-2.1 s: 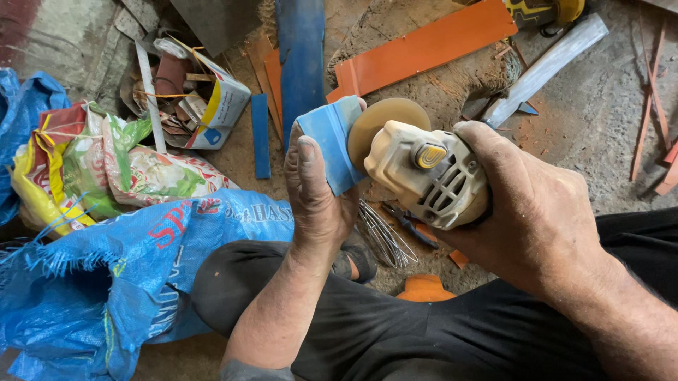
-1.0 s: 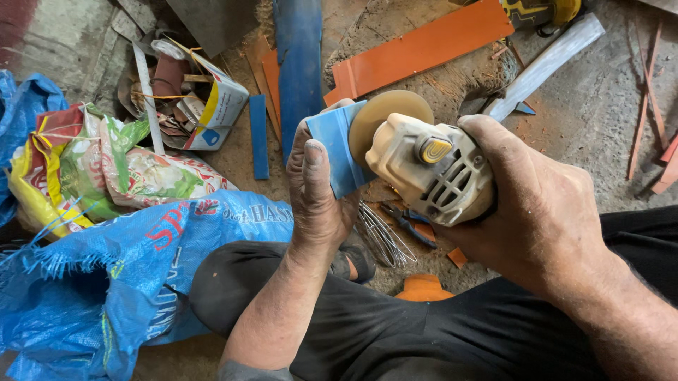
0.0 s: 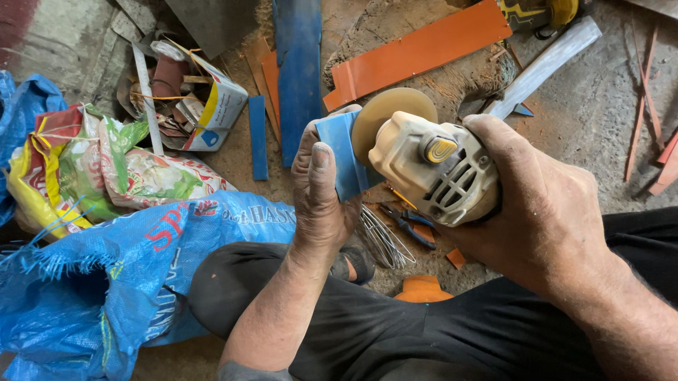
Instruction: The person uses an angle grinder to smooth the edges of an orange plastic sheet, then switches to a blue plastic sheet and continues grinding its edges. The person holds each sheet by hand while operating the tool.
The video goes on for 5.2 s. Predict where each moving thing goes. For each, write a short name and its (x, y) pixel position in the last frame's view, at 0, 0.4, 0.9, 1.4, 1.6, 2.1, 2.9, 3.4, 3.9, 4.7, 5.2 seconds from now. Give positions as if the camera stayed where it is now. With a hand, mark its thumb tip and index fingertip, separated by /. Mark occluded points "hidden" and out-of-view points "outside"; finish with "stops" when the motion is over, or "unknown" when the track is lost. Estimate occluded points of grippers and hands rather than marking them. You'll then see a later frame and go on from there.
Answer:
small blue plastic sheet: (346, 155) (348, 156) (350, 159) (353, 160) (355, 161) (356, 163) (359, 164) (359, 162) (358, 162) (361, 148) (356, 154)
beige angle grinder: (432, 163) (433, 162) (435, 157) (438, 155) (441, 154) (441, 153) (446, 148) (448, 145) (444, 150) (469, 144) (445, 148)
left hand: (322, 149)/(349, 117) (322, 154)/(351, 120) (326, 155)/(354, 123) (330, 156)/(356, 125) (329, 159)/(356, 126) (334, 156)/(356, 129) (337, 160)/(361, 131) (341, 161)/(360, 130) (335, 162)/(355, 128) (357, 188)/(353, 127) (335, 165)/(347, 103)
right hand: (423, 224)/(473, 121) (428, 220)/(475, 118) (432, 208)/(478, 112) (438, 215)/(481, 110) (439, 211)/(485, 109) (438, 211)/(485, 110) (438, 203)/(488, 103) (438, 200)/(489, 104) (433, 201)/(482, 108) (443, 202)/(524, 98) (435, 207)/(492, 103)

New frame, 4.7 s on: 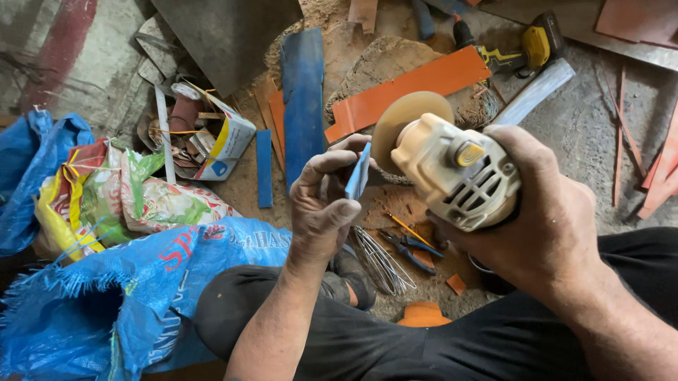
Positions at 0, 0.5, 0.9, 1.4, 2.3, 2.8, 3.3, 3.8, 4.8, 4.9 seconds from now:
small blue plastic sheet: (359, 171) (355, 176) (363, 181) (364, 183) (357, 176) (353, 174) (345, 171) (340, 169) (332, 169) (332, 169)
beige angle grinder: (454, 167) (435, 171) (432, 171) (433, 172) (427, 175) (425, 179) (421, 182) (419, 185) (425, 192) (424, 193)
left hand: (356, 207)/(352, 153) (336, 186)/(347, 132) (351, 192)/(351, 136) (352, 192)/(352, 136) (343, 188)/(348, 134) (338, 188)/(345, 134) (327, 190)/(338, 133) (321, 190)/(333, 131) (299, 180)/(318, 132) (299, 178)/(318, 130)
right hand: (435, 220)/(498, 129) (428, 226)/(473, 133) (428, 221)/(469, 131) (431, 222)/(471, 134) (428, 224)/(465, 140) (424, 231)/(461, 147) (424, 236)/(455, 146) (421, 239)/(451, 147) (425, 244)/(458, 154) (422, 244)/(455, 155)

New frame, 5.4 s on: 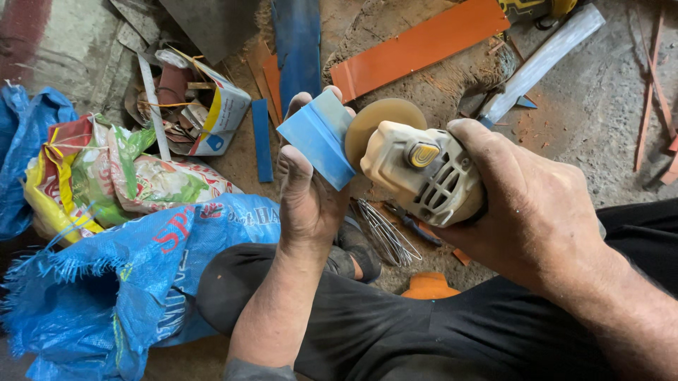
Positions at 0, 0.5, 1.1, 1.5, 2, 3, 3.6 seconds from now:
left hand: (288, 158)/(305, 99) (288, 158)/(301, 101) (283, 156)/(297, 99) (283, 156)/(299, 100) (284, 160)/(302, 108) (303, 164)/(322, 103) (287, 163)/(307, 102)
right hand: (421, 219)/(457, 121) (421, 221)/(456, 124) (422, 221)/(456, 127) (420, 221)/(454, 127) (422, 221)/(456, 127) (421, 225)/(457, 122) (433, 225)/(466, 137)

